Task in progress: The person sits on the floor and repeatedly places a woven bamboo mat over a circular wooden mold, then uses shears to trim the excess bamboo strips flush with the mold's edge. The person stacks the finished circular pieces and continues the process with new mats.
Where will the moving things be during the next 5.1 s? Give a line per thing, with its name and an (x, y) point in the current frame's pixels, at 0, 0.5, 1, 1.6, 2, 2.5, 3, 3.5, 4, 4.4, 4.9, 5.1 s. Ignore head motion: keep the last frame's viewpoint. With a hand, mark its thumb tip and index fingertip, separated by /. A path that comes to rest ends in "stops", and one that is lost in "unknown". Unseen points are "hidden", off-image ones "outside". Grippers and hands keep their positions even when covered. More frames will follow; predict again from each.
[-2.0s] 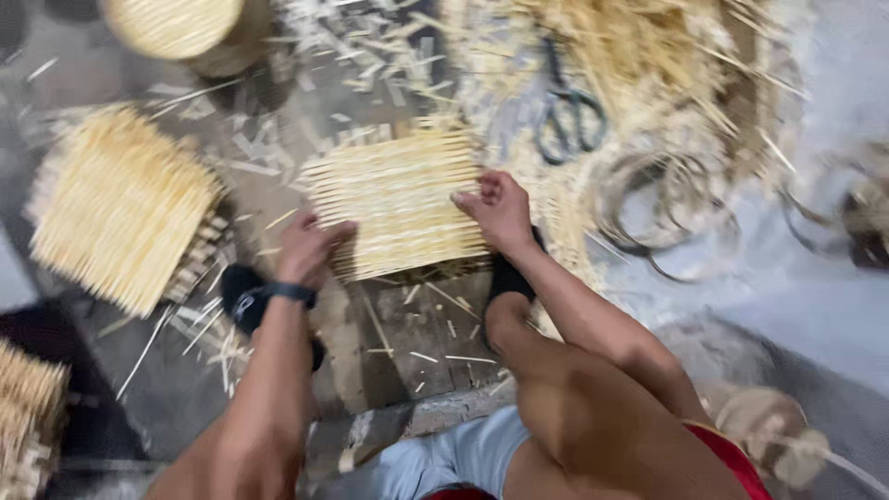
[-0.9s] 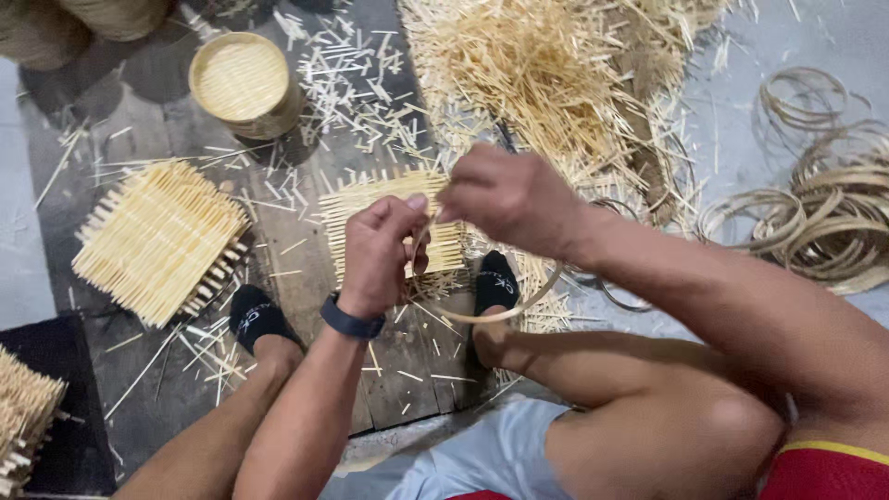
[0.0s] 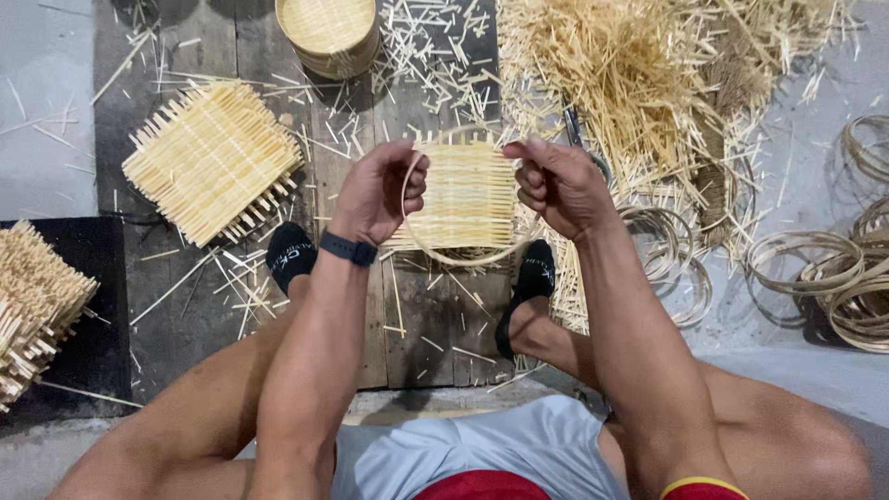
woven bamboo mat: (456, 196) (456, 196) (456, 196) (456, 196) (456, 196) (456, 196) (465, 181) (458, 197) (461, 201) (480, 182) (488, 181) (490, 182)
thin bamboo hoop: (471, 194) (454, 182) (451, 201) (452, 204) (455, 208) (454, 208) (463, 201) (457, 211) (457, 206) hidden hidden hidden
round wooden mold: hidden hidden hidden hidden hidden hidden hidden hidden hidden (461, 174) (472, 193) (476, 192)
large metal shears: (581, 144) (581, 144) (581, 144) (581, 144) (581, 144) (581, 144) (581, 144) (581, 144) (581, 144) (581, 144) (580, 162) (580, 175)
left hand: (403, 139)/(414, 163) (391, 141)/(396, 161) (408, 198)/(403, 192) (409, 204)/(403, 196) (409, 209)/(404, 200) (412, 208)/(405, 203) (449, 161)/(451, 157) (447, 159)/(444, 168) (456, 175)/(448, 162) (454, 226)/(467, 214) (489, 221)/(465, 161) (490, 225)/(475, 163)
right hand: (534, 137)/(507, 154) (506, 180)/(506, 180) (493, 195)/(498, 188) (495, 200)/(501, 194) (496, 201)/(502, 194) (492, 201)/(496, 190) (440, 248)/(437, 201) (460, 158)/(471, 188) (584, 133)/(587, 151) (623, 205)/(626, 204) (575, 204)/(591, 187) (572, 217)/(594, 201)

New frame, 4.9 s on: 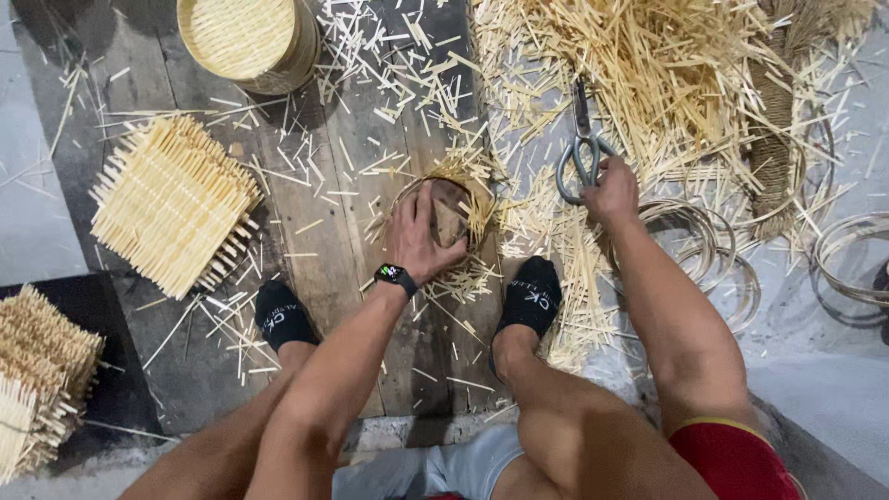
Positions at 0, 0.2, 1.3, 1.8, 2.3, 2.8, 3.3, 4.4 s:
woven bamboo mat: (444, 211) (448, 215) (451, 224) (452, 231) (442, 224) (430, 216) (438, 219) (444, 221)
round wooden mold: (439, 212) (442, 212) (444, 219) (448, 229) (447, 223) (437, 219) (441, 224) (432, 223)
large metal shears: (583, 143) (584, 159) (505, 192) (500, 197) (509, 197) (523, 194) (524, 197) (513, 201)
left hand: (463, 241)/(426, 175) (465, 247)/(436, 180) (452, 255)/(448, 189) (455, 260)/(471, 211) (451, 262)/(438, 189) (456, 260)/(429, 188) (435, 258)/(442, 193) (456, 266)/(468, 226)
right hand: (581, 192)/(603, 167) (579, 207)/(607, 183) (525, 209)/(555, 189) (538, 210)/(545, 190) (535, 211)/(553, 193) (542, 201)/(558, 185) (533, 216)/(561, 191) (531, 216)/(550, 203)

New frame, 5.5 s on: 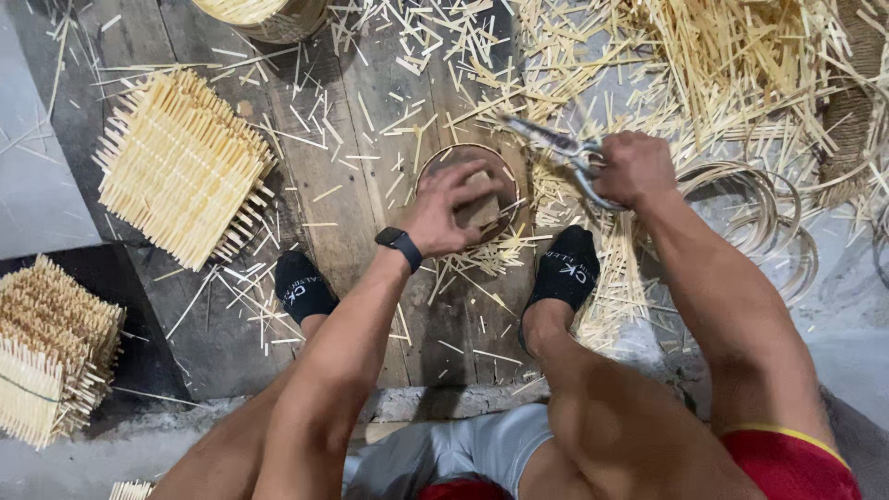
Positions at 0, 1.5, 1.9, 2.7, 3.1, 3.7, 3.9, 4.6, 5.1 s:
woven bamboo mat: hidden hidden hidden (466, 184) (423, 174) outside outside outside outside
thin bamboo hoop: (468, 194) (483, 202) (483, 193) (466, 184) (423, 174) outside outside outside outside
round wooden mold: (469, 194) (483, 199) (483, 191) (512, 200) (533, 229) (534, 222) (537, 224) (537, 223) (492, 196)
large metal shears: (575, 151) (634, 101) stops
left hand: (477, 233)/(493, 179) (440, 190)/(434, 192) (457, 222)/(462, 226) (432, 153)/(433, 189) (430, 190)/(411, 171) (281, 22)/outside outside (271, 7)/outside (445, 175)/(450, 178)
right hand: (577, 175)/(610, 173) (529, 198)/(532, 199) (521, 213)/(523, 219) (523, 224)/(523, 194) (561, 248)/(538, 227) (565, 238)/(547, 220) (568, 242)/(547, 235) (567, 242)/(549, 227) (530, 202)/(511, 184)

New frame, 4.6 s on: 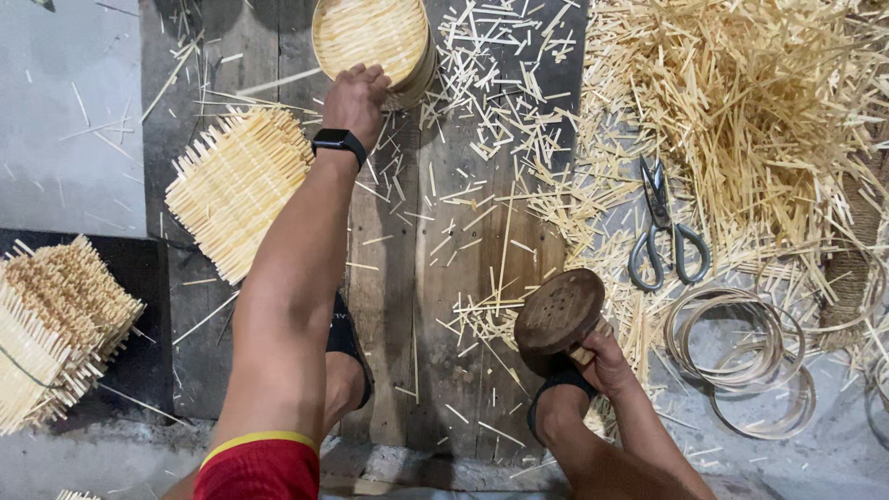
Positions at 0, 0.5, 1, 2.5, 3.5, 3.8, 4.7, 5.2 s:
round wooden mold: (560, 315) (528, 285) (491, 271) (491, 271) (491, 271) (491, 271) (491, 271) hidden
woven bamboo mat: (236, 187) (236, 187) (236, 187) (236, 187) (236, 187) (236, 187) (214, 178) (503, 270)
left hand: (375, 90)/(389, 76) (484, 255)/(485, 257) (375, 147)/(368, 146) (330, 38)/(330, 35) (250, 68)/(250, 83) (454, 148)/(460, 81) (248, 205)/(242, 198) (487, 338)/(492, 312)
right hand: (583, 338)/(567, 321) (560, 296)/(543, 275) (554, 234)/(561, 217) (435, 14)/(442, 13) (466, 4)/(477, 2) (609, 282)/(620, 268) (563, 317)/(561, 317) (541, 277)/(543, 266)

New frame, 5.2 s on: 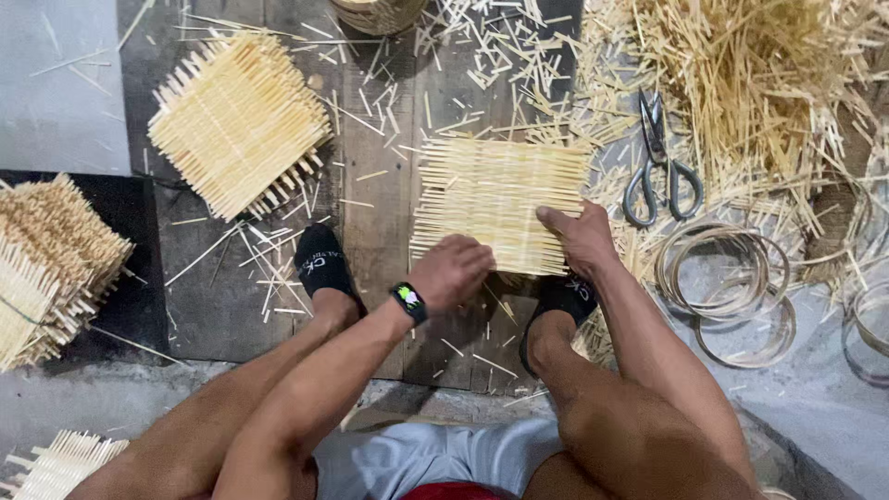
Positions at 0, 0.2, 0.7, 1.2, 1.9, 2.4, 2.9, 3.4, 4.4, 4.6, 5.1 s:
woven bamboo mat: (500, 204) (499, 207) (490, 210) (492, 211) (482, 213) (481, 214) (493, 217) stops
thin bamboo hoop: hidden hidden hidden hidden (708, 282) (718, 283) (793, 289) (564, 344) (517, 233) (506, 230) (493, 200)
left hand: (484, 272)/(489, 245) (448, 212)/(414, 186) (448, 219)/(440, 182) (465, 262)/(497, 223) (458, 276)/(490, 230) (464, 272)/(489, 228) (535, 234)/(538, 187) (509, 173)/(523, 256) (461, 145)/(454, 178) (447, 130)/(434, 161) (433, 182)/(431, 173)
right hand: (538, 211)/(540, 202) (538, 216)/(542, 208) (529, 219)/(534, 210) (599, 223)/(592, 219) (733, 263)/(758, 263) (756, 281)/(747, 282) (826, 302)/(834, 276) (533, 265)/(537, 250) (616, 181)/(581, 211) (599, 181)/(564, 210) (546, 198)/(555, 190)

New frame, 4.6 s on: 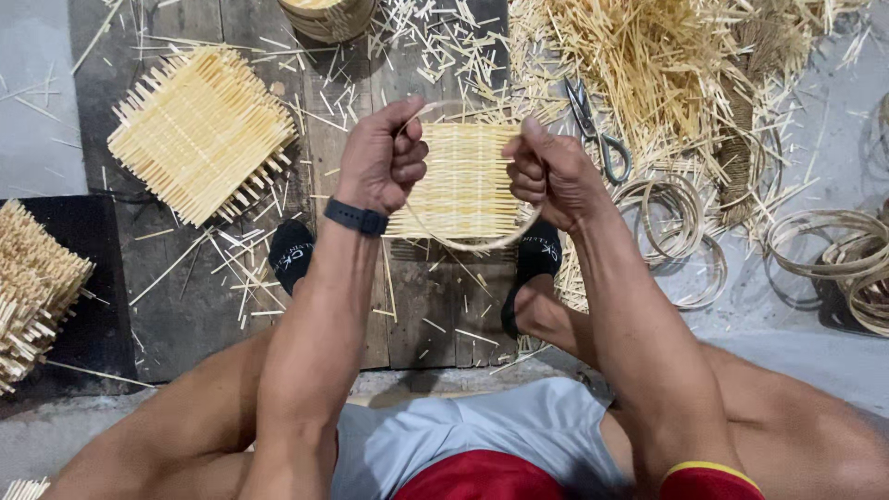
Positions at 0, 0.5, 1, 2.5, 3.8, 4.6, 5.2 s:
round wooden mold: hidden hidden hidden hidden (445, 179) outside (463, 176)
large metal shears: (593, 133) (593, 133) (593, 133) (593, 133) (593, 133) (585, 164) (526, 166)
woven bamboo mat: (458, 181) (458, 181) (458, 181) (474, 165) (461, 182) outside (473, 181)
thin bamboo hoop: (469, 175) (453, 178) (447, 188) (458, 189) hidden hidden hidden
left hand: (411, 95)/(403, 122) (398, 167)/(395, 160) (400, 185)/(392, 178) (447, 145)/(447, 142) (449, 232)/(449, 209) (431, 112)/(482, 23) (481, 217)/(443, 154)
right hand: (536, 120)/(514, 152) (498, 169)/(505, 163) (493, 179)/(499, 172) (435, 230)/(429, 177) (620, 189)/(635, 189) (575, 203)/(587, 192) (536, 196)/(561, 167)

